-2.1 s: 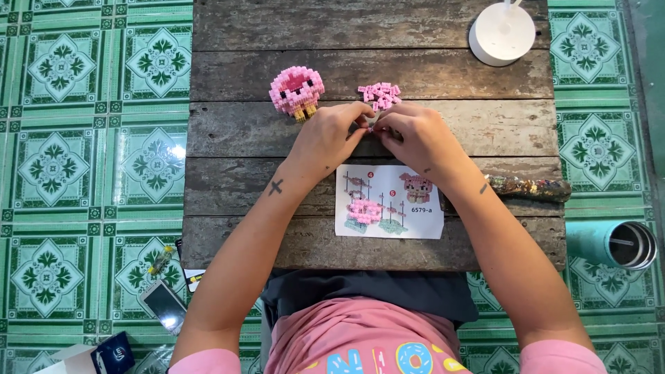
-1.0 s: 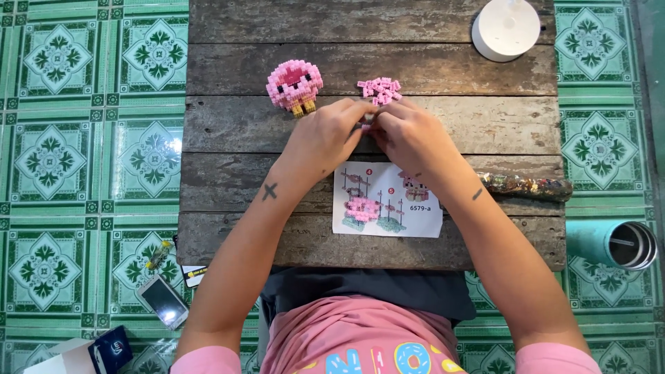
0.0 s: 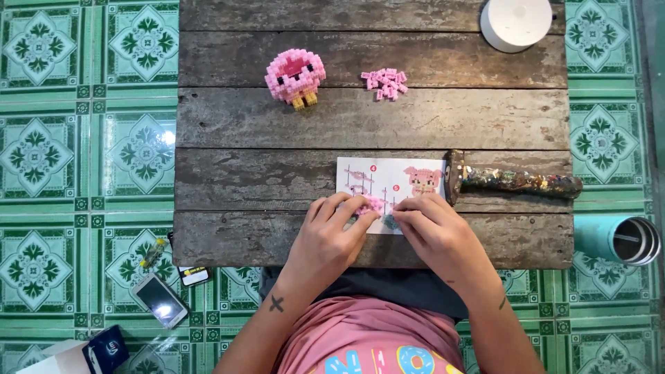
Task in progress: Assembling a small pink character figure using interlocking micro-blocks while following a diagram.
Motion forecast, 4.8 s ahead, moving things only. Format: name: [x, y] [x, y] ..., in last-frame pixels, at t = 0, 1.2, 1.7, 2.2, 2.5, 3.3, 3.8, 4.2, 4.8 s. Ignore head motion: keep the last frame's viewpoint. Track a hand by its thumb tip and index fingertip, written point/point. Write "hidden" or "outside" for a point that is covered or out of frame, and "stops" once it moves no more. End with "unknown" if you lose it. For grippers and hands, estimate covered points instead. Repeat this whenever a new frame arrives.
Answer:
small pink micro-block piece: [392, 212] [379, 212] stops
right hand: [398, 215]/[396, 216] [386, 213]/[380, 213] stops

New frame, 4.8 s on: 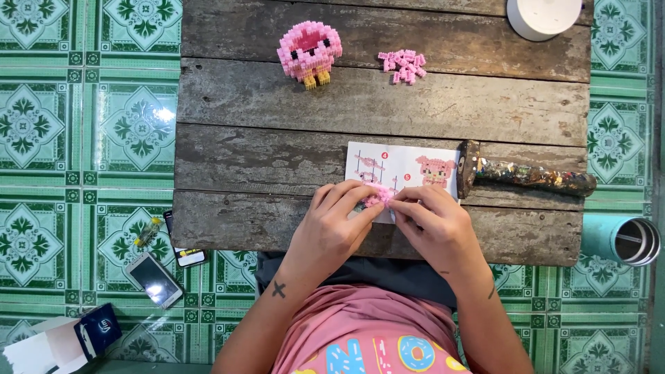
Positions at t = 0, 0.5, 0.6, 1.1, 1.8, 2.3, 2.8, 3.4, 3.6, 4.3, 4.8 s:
partly built pink block assembly: [379, 196] [379, 197] [379, 198] [403, 202] [422, 214] stops
left hand: [371, 212]/[381, 206] [371, 213]/[380, 206] [371, 212]/[380, 207] [378, 207]/[382, 202] [380, 74]/[385, 52] [377, 81]/[379, 80] [393, 85]/[407, 79] [404, 79]/[408, 66] [404, 78]/[407, 63] stops
right hand: [397, 204]/[391, 206] [398, 207]/[391, 205] [399, 208]/[392, 206] [400, 166]/[404, 164] [409, 89]/[412, 82] [423, 74]/[418, 68] [423, 71]/[423, 66] [419, 74]/[419, 75] [420, 74]/[418, 75] [415, 75]/[413, 73] [415, 73]/[413, 73]

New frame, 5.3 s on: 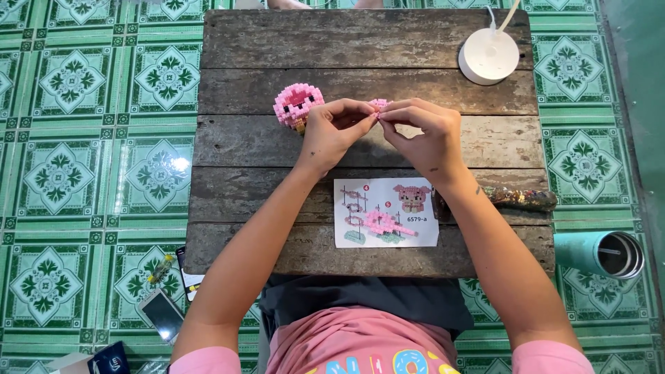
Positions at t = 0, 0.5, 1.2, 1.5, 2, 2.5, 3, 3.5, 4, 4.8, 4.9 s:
small pink micro-block piece: [377, 114] [380, 115] [376, 117] [375, 114] [373, 124] [372, 126] [373, 123] [370, 136] stops
left hand: [377, 119]/[375, 109] [378, 120]/[376, 109] [377, 120]/[374, 110] [377, 119]/[374, 110] [371, 128]/[372, 116] [371, 129]/[372, 117] [372, 128]/[373, 116] [362, 137]/[369, 134] stops
right hand: [380, 118]/[380, 117] [381, 117]/[381, 114] [383, 120]/[378, 121] [381, 120]/[375, 120] [378, 127]/[375, 126] [377, 128]/[373, 128] [380, 125]/[374, 127] [383, 139]/[380, 137] [375, 138]/[374, 136] stops

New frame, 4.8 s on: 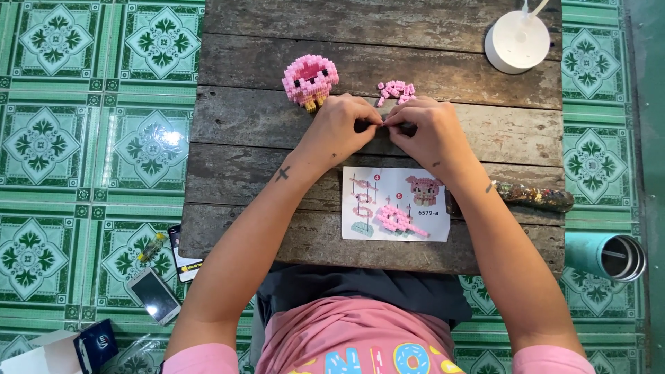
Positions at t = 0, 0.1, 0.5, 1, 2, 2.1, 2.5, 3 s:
tiny pink micro-block: hidden hidden hidden hidden [400, 117] [397, 121] [390, 123] [389, 125]
right hand: [393, 127]/[390, 125] [392, 128]/[389, 125] [391, 129]/[389, 125] [390, 130]/[388, 125] [406, 121]/[400, 117] [406, 122]/[400, 116] [400, 128]/[397, 124] [399, 130]/[395, 126]

